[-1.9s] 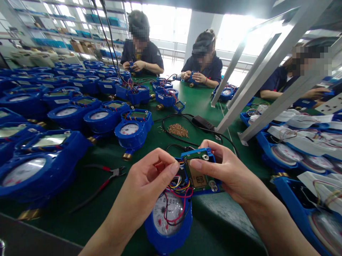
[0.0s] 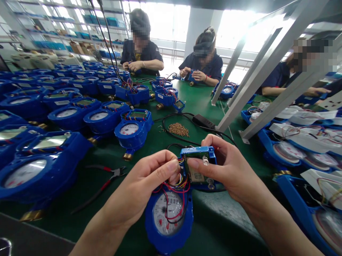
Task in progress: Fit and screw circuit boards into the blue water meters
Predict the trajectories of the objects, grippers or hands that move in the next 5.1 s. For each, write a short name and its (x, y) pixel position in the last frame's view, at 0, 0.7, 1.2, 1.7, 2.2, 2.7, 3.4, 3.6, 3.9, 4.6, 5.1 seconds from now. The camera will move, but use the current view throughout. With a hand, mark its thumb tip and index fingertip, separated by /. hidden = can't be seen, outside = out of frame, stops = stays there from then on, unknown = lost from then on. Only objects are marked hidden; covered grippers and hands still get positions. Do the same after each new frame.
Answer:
green LCD circuit board in blue holder: (199, 168) (200, 169) (200, 170) (201, 171) (198, 173) (197, 158) (199, 156) (200, 157) (199, 156) (193, 164) (193, 167)
left hand: (180, 159)/(180, 171) (182, 157)/(177, 166) (188, 171)/(205, 146) (172, 170)/(215, 148) (176, 161)/(209, 148) (167, 148)/(174, 131) (189, 172)/(188, 176) (190, 168)/(186, 176) (188, 168)/(184, 173) (175, 167)/(174, 174) (177, 165)/(176, 173)
right hand: (187, 167)/(206, 159) (194, 163)/(204, 157) (197, 169)/(197, 150) (199, 169)/(196, 146) (195, 179)/(188, 149) (190, 171)/(195, 148) (188, 164)/(205, 145) (188, 164)/(206, 145) (187, 167)/(205, 146) (182, 173)/(186, 159) (181, 180)/(188, 166)

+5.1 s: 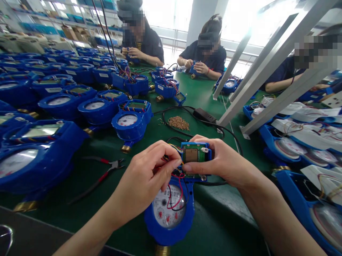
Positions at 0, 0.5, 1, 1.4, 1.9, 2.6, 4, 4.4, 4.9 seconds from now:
right hand: (183, 173)/(190, 159) (181, 174)/(187, 163) (182, 173)/(186, 164) (183, 172)/(186, 164) (182, 172)/(188, 165) (182, 172)/(186, 163) (182, 169)/(185, 161) stops

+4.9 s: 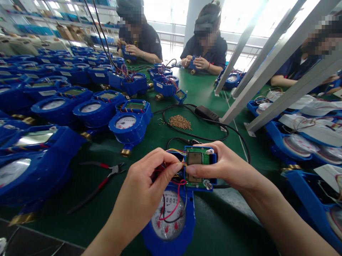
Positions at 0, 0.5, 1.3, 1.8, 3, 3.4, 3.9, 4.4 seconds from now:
green LCD circuit board in blue holder: (200, 167) (201, 169) (213, 177) (213, 176) (181, 151) (179, 151) (174, 146) (177, 149)
blue water meter with white dial: (168, 214) (168, 214) (179, 225) (181, 223) (171, 218) stops
left hand: (179, 162)/(179, 172) (177, 162)/(177, 176) (200, 180)/(235, 161) (200, 184)/(215, 159) (180, 167)/(166, 142) (180, 165)/(163, 142) (177, 157)/(157, 138) (181, 159)/(161, 142)
right hand: (185, 178)/(187, 167) (189, 181)/(189, 168) (206, 194)/(194, 174) (225, 177)/(197, 133) (197, 158)/(183, 164) (194, 156)/(182, 164) (218, 158)/(202, 172) (203, 155)/(203, 128)

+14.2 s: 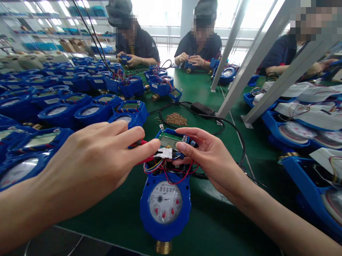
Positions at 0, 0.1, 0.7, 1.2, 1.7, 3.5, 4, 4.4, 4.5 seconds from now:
red-handled cutting pliers: (145, 151) (145, 151) (145, 155) (141, 159) (139, 161) hidden hidden (102, 174) (102, 174)
left hand: (133, 148)/(154, 146) (132, 148)/(153, 146) (130, 151)/(152, 148) (134, 157)/(152, 150) (134, 160)/(153, 152) unknown

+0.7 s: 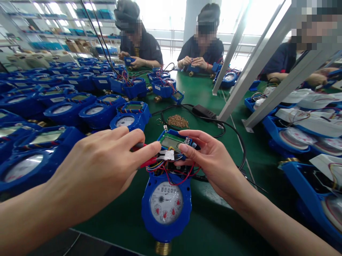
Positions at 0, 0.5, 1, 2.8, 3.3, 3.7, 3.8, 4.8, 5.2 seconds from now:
green LCD circuit board in blue holder: (175, 143) (173, 144) (173, 144) (174, 143) (171, 145) (171, 143) (171, 143) (180, 147) (183, 148)
red-handled cutting pliers: (149, 155) (145, 159) (144, 161) hidden hidden (106, 172) stops
left hand: (134, 151)/(154, 149) (137, 157)/(155, 151) (137, 159)/(155, 152) unknown
right hand: (176, 147)/(179, 133) (174, 147)/(179, 134) (174, 148)/(178, 134) (174, 145)/(179, 131) (175, 144)/(178, 130) (173, 148)/(177, 129) (173, 149)/(178, 128) (177, 156)/(175, 130) (175, 165)/(182, 131)

